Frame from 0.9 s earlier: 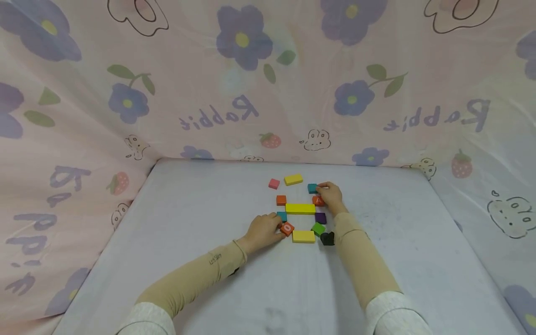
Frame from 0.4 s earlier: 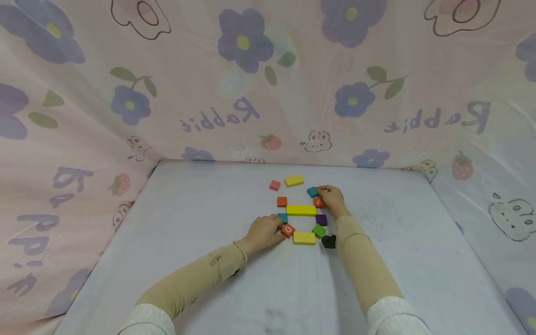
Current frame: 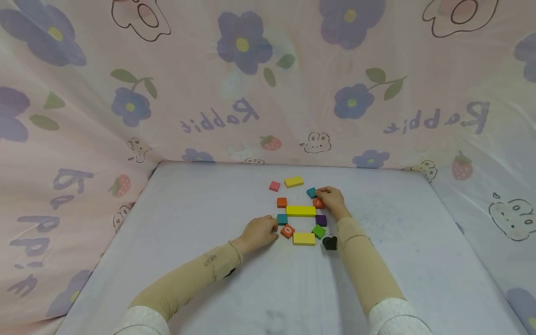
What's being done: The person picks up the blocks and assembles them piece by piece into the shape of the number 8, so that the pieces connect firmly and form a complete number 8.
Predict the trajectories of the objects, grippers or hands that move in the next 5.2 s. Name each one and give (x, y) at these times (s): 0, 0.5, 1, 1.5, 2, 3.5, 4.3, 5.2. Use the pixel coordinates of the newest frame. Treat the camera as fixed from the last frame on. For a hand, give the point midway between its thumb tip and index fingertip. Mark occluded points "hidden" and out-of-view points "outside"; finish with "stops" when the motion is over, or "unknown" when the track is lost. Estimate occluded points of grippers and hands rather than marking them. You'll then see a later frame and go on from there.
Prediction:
pink square block: (275, 186) (275, 186) (275, 186) (275, 185) (280, 189) (285, 192) stops
left hand: (279, 235) (276, 215) (273, 194) (275, 193) (276, 195) (281, 198) stops
right hand: (321, 192) (321, 191) (321, 192) (321, 191) (321, 192) (320, 194) (322, 192) (300, 186)

